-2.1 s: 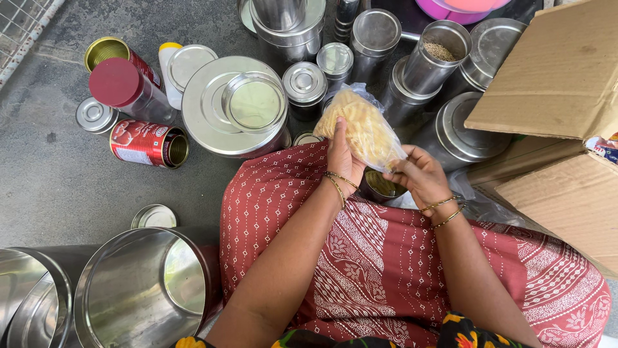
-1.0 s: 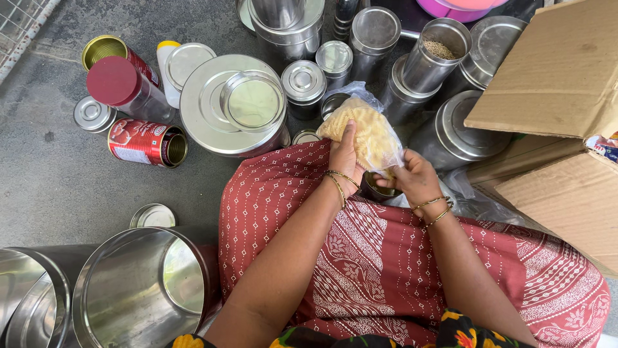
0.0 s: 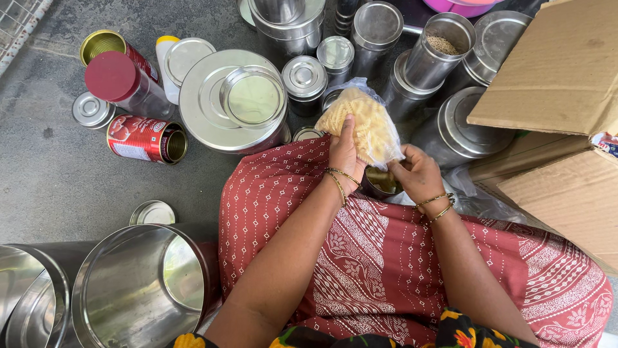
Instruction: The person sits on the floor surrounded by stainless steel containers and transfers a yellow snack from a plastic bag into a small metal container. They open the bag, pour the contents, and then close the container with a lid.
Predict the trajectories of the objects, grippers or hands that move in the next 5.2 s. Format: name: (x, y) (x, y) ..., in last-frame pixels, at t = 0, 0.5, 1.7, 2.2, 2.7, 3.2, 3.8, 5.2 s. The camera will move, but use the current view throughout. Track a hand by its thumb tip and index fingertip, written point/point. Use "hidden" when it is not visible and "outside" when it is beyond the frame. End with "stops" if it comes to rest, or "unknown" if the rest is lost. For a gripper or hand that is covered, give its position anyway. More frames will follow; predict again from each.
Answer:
clear plastic bag of yellow snack sticks: (364, 127) (364, 126) (359, 123) (357, 119) (367, 121) (358, 122) (369, 129) (376, 135)
left hand: (348, 117)/(361, 115) (350, 117)/(363, 115) (342, 114)/(356, 113) (343, 114)/(349, 111) (352, 116)/(360, 109) (339, 114)/(351, 110) (359, 122)/(373, 125) (388, 130)/(397, 131)
right hand: (389, 163)/(388, 156) (391, 162)/(393, 150) (397, 161)/(399, 156) (396, 167)/(396, 159) (394, 162)/(391, 153) (399, 159)/(407, 157) (377, 164)/(389, 145) (386, 144)/(387, 125)

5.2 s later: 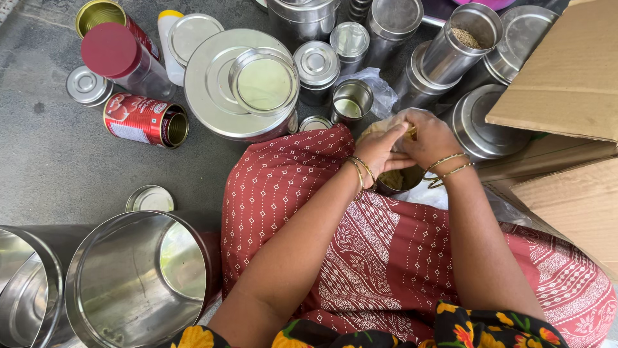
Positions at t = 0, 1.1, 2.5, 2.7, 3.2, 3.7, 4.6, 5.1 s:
left hand: (403, 125)/(411, 127) (388, 133)/(389, 137) (394, 141)/(384, 144) (393, 143)/(380, 147) (389, 135)/(387, 145) (390, 134)/(384, 146) (390, 135)/(385, 146) (384, 134)/(385, 142)
right hand: (400, 139)/(402, 120) (417, 159)/(411, 152) (416, 146)/(417, 139) (401, 141)/(399, 129) (393, 132)/(395, 123) (397, 132)/(405, 119) (400, 129)/(400, 119) (388, 136)/(388, 119)

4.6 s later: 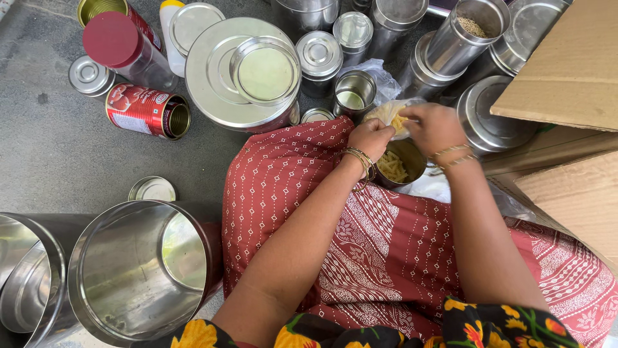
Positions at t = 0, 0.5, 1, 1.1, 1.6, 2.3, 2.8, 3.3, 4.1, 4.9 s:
clear plastic bag of yellow snack sticks: (393, 118) (383, 115) (384, 116) (385, 115) (395, 118) (396, 114) (399, 110) (396, 112) (391, 116) (402, 180)
small open metal tin with gold interior: (399, 164) (399, 164) (399, 164) (399, 164) (399, 164) (400, 158) (409, 159) (412, 160) (427, 141) (427, 137)
left hand: (393, 129)/(388, 139) (387, 128)/(387, 135) (387, 128)/(386, 137) (387, 127)/(386, 136) (386, 123)/(387, 131) (389, 124)/(389, 127) (386, 123)/(385, 127) (378, 117)/(377, 122) (360, 115)/(360, 120) (402, 152)/(402, 158)
right hand: (404, 123)/(403, 112) (391, 130)/(391, 112) (390, 129)/(390, 121) (390, 126)/(389, 120) (408, 124)/(407, 108) (388, 162)/(388, 157) (387, 156)/(401, 154) (399, 158)/(408, 144) (422, 159)/(418, 151) (427, 172)/(421, 167)

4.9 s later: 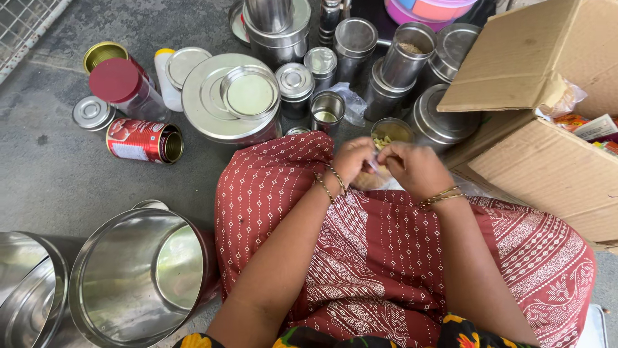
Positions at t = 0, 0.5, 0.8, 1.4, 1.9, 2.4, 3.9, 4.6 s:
left hand: (371, 151)/(371, 156) (373, 151)/(367, 156) (370, 153)/(368, 153) (365, 158)/(367, 157) (367, 158)/(361, 158) (363, 172)/(360, 165) (361, 161)/(359, 156) (364, 163)/(370, 150)
right hand: (391, 160)/(386, 156) (381, 185)/(380, 162) (386, 177)/(384, 166) (378, 169)/(375, 163) (371, 176)/(369, 160) (370, 176)/(372, 162) (394, 145)/(390, 142) (398, 138)/(397, 130)

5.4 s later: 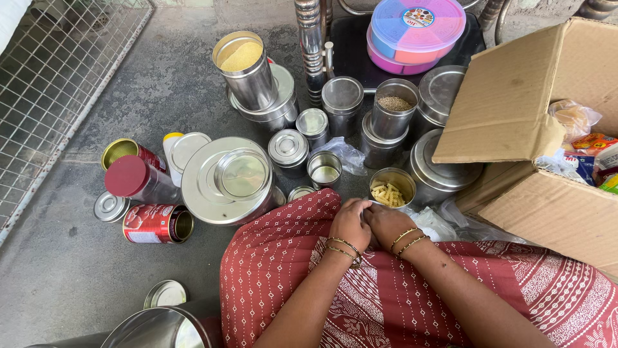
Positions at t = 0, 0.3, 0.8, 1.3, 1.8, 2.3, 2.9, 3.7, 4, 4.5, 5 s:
right hand: (371, 226)/(367, 215) (370, 230)/(365, 220) (369, 232)/(366, 226) (379, 216)/(376, 209) (391, 187)/(386, 181) (374, 232)/(370, 226) (367, 235)/(364, 225) (369, 239)/(364, 231) (367, 244)/(362, 230) (368, 241)/(364, 231) (384, 206)/(386, 199)

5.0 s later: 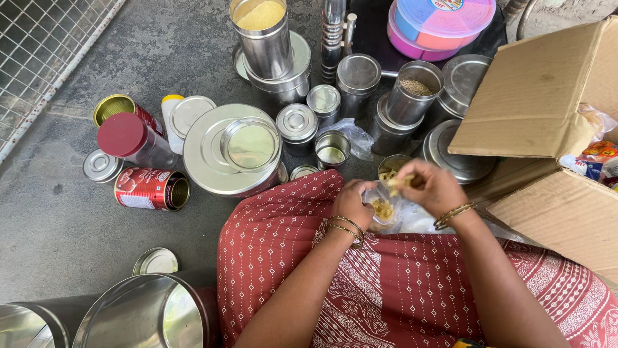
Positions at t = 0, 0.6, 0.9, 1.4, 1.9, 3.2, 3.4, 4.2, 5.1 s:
right hand: (397, 189)/(400, 182) (405, 173)/(405, 166) (379, 210)/(375, 204) (376, 218)/(374, 205) (373, 223)/(372, 211) (378, 222)/(377, 208) (375, 225)/(375, 211) (375, 226)/(376, 219) (405, 177)/(404, 168)

